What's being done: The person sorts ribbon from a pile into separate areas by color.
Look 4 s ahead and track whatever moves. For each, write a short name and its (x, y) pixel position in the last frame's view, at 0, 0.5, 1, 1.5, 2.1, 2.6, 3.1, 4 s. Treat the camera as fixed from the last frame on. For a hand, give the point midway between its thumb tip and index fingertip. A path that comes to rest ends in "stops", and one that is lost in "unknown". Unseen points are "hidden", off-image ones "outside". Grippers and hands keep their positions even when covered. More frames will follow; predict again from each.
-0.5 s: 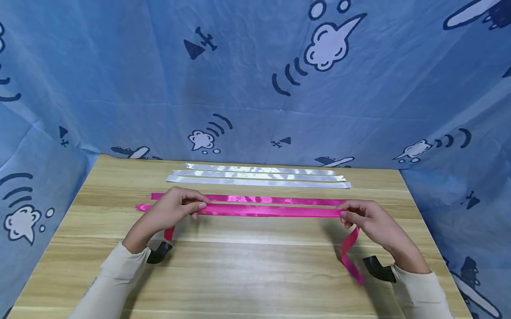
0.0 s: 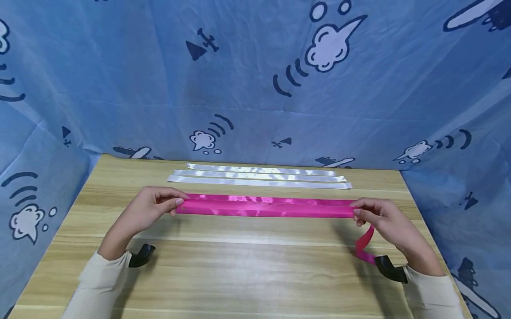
pink satin ribbon: (259, 208) (255, 208) (251, 206) (248, 206) (248, 211) (251, 218) stops
left hand: (195, 201) (172, 199) (145, 195) (130, 198) (130, 204) (137, 211) (144, 213) (145, 214)
right hand: (359, 211) (365, 209) (373, 207) (381, 207) (383, 213) (381, 220) stops

